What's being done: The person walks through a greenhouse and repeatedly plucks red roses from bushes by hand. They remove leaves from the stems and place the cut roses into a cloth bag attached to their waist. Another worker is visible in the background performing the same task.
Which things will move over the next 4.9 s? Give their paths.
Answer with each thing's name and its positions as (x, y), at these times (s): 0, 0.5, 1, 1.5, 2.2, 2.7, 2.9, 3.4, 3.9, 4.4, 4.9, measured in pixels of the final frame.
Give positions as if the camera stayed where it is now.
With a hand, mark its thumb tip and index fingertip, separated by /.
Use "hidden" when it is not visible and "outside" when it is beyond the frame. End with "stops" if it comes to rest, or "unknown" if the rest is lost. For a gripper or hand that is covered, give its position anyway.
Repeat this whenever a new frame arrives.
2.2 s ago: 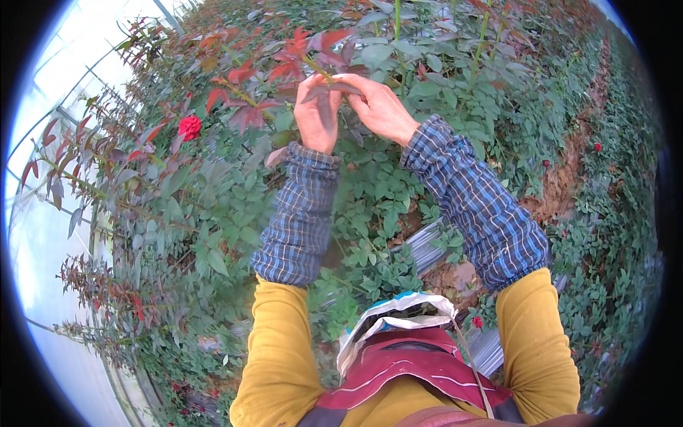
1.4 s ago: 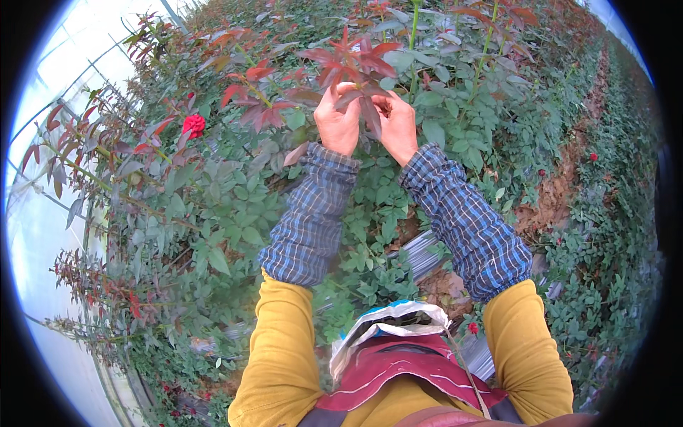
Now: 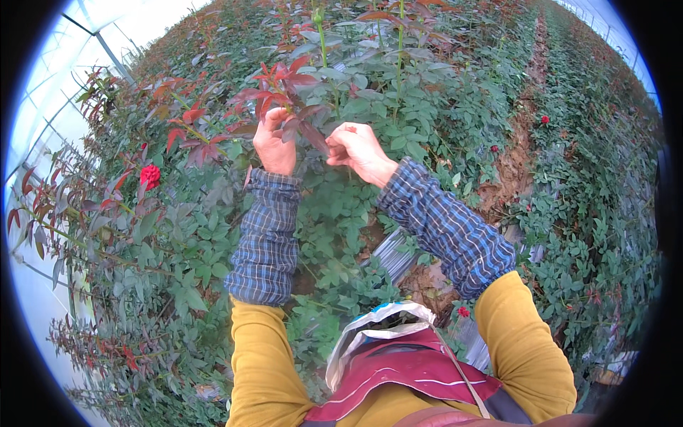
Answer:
left hand: (296, 121)/(287, 110) (304, 105)/(297, 99) (298, 100)/(290, 95) (342, 251)/(342, 241) (426, 243)/(432, 235) (456, 213)/(461, 204) (457, 206)/(460, 197) (466, 182)/(466, 180) (472, 178)/(466, 177) (506, 172)/(495, 170) (473, 93)/(462, 85)
right hand: (332, 138)/(330, 138) (305, 102)/(302, 88) (304, 103)/(304, 99) (468, 294)/(466, 291) (496, 297)/(488, 310) (516, 262)/(511, 268) (521, 235)/(517, 242) (542, 196)/(539, 195) (502, 94)/(499, 94) (429, 32)/(420, 29) (415, 56)/(412, 55)

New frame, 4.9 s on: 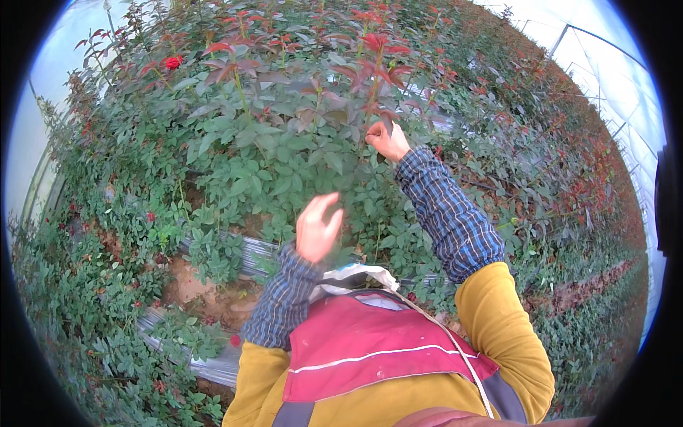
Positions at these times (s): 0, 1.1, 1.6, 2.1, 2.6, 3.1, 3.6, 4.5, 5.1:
left hand: (339, 212)/(335, 194) (352, 147)/(355, 140) (357, 147)/(361, 139) (366, 141)/(363, 134) (370, 144)/(367, 140) (375, 143)/(371, 138) (383, 145)/(377, 142) (381, 147)/(373, 146) (388, 132)/(382, 123)
right hand: (368, 139)/(373, 136) (377, 147)/(377, 150) (369, 148)/(372, 141) (380, 131)/(379, 129) (376, 137)/(377, 138) (385, 135)/(385, 133) (394, 132)/(399, 116) (392, 129)/(397, 117) (419, 144)/(422, 144)

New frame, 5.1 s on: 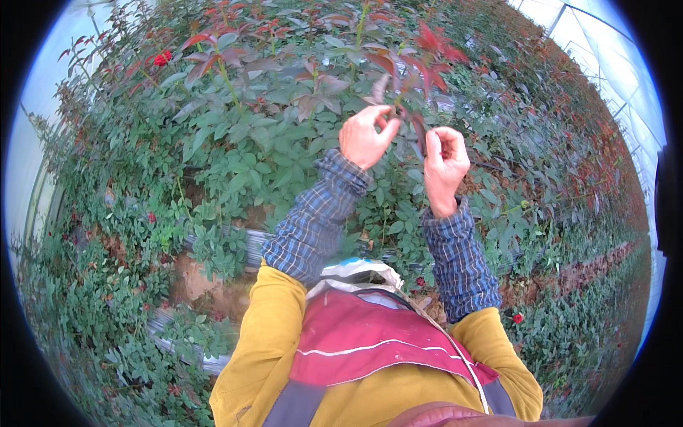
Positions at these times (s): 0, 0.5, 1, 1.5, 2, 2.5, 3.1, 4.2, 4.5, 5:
left hand: (395, 121)/(388, 110) (347, 30)/(327, 21) (347, 53)/(346, 49) (348, 103)/(344, 96) (333, 108)/(332, 103) (356, 111)/(355, 101) (349, 110)/(353, 101) (355, 245)/(362, 239) (370, 252)/(376, 250) (438, 261)/(441, 262)
right hand: (430, 133)/(433, 134) (443, 269)/(444, 271) (429, 273)/(429, 276) (360, 134)/(360, 135) (343, 111)/(352, 117) (371, 124)/(368, 114) (369, 92)/(370, 78) (442, 313)/(444, 310) (496, 296)/(496, 292) (579, 206)/(584, 200)

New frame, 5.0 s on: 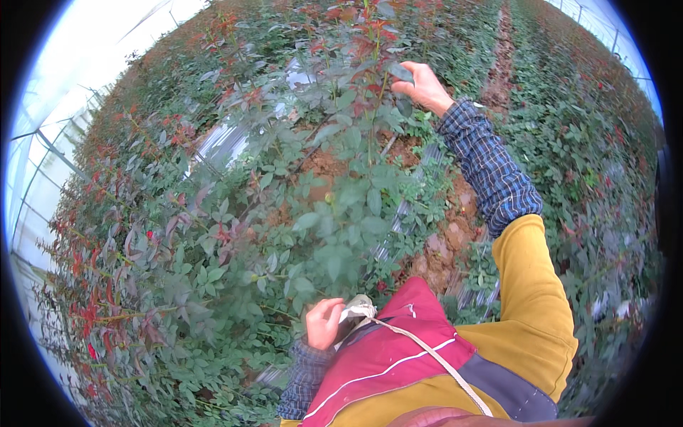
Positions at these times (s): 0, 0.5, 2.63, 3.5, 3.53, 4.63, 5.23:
bunch of red-leaved rose shoots: hidden hidden (355, 138) (377, 106) (378, 102) (392, 46) (394, 46)
left hand: (338, 305)/(341, 301) (371, 151)/(370, 143) (375, 141)/(365, 143) (361, 133)/(351, 135) (362, 132)/(350, 134) (359, 124)/(353, 122) (359, 117)/(349, 109)
right hand: (393, 88)/(394, 73) (362, 120)/(356, 110) (369, 161)/(358, 160) (368, 134)/(365, 129) (370, 129)/(367, 125) (379, 74)/(368, 65) (368, 66)/(365, 71)

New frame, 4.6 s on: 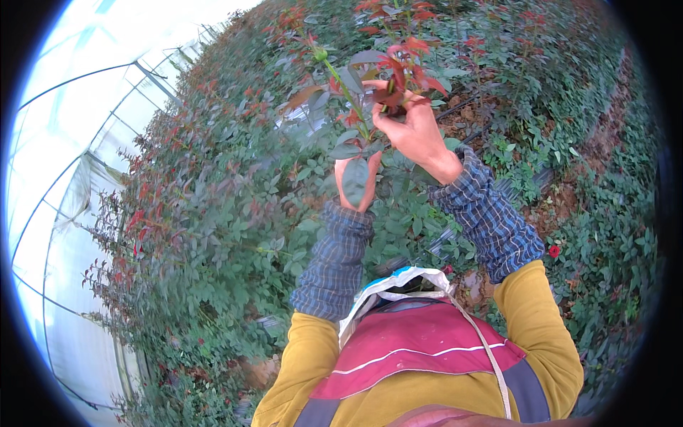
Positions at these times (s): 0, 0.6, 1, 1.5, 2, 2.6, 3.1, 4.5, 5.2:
bunch of red-leaved rose shoots: (403, 79) (407, 79) (340, 64) (347, 82) (460, 80) (410, 91) (405, 89) (431, 120) (483, 119)
left hand: (377, 151)/(373, 148) (377, 145)/(369, 135) (378, 154)/(370, 141) (374, 145)/(367, 145) (372, 153)/(360, 140) (441, 188)/(449, 174) (455, 190)/(464, 182) (413, 96)/(405, 100) (419, 99)/(411, 100)
right hand: (377, 113)/(369, 100) (365, 104)/(365, 107) (333, 82)/(340, 68) (342, 94)/(350, 84) (442, 78)/(438, 75) (413, 102)/(417, 93) (407, 106)/(408, 97) (429, 117)/(423, 117) (460, 114)/(461, 112)

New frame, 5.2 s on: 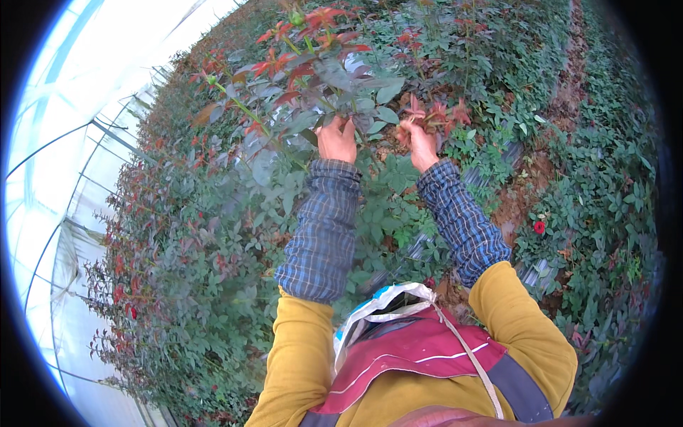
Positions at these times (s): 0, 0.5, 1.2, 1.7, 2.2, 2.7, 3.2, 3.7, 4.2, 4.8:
bunch of red-leaved rose shoots: (429, 121) (377, 95) (396, 74) (403, 134) (410, 39) (385, 42) (386, 49) (401, 36) (398, 31) (374, 40)
left hand: (352, 120)/(345, 123) (356, 122)/(351, 123) (363, 129)/(358, 130) (355, 122)/(346, 126) (366, 118)/(357, 122) (349, 123)/(345, 119) (342, 97)/(345, 109) (340, 97)/(336, 116) (338, 105)/(328, 101) (337, 106)/(326, 103)
right hand: (403, 122)/(404, 120) (369, 98)/(362, 88) (374, 96)/(373, 93) (390, 139)/(385, 116) (389, 58)/(380, 47) (354, 55)/(348, 49) (363, 77)/(350, 70) (371, 55)/(365, 54) (380, 39)/(368, 40) (349, 64)/(339, 55)

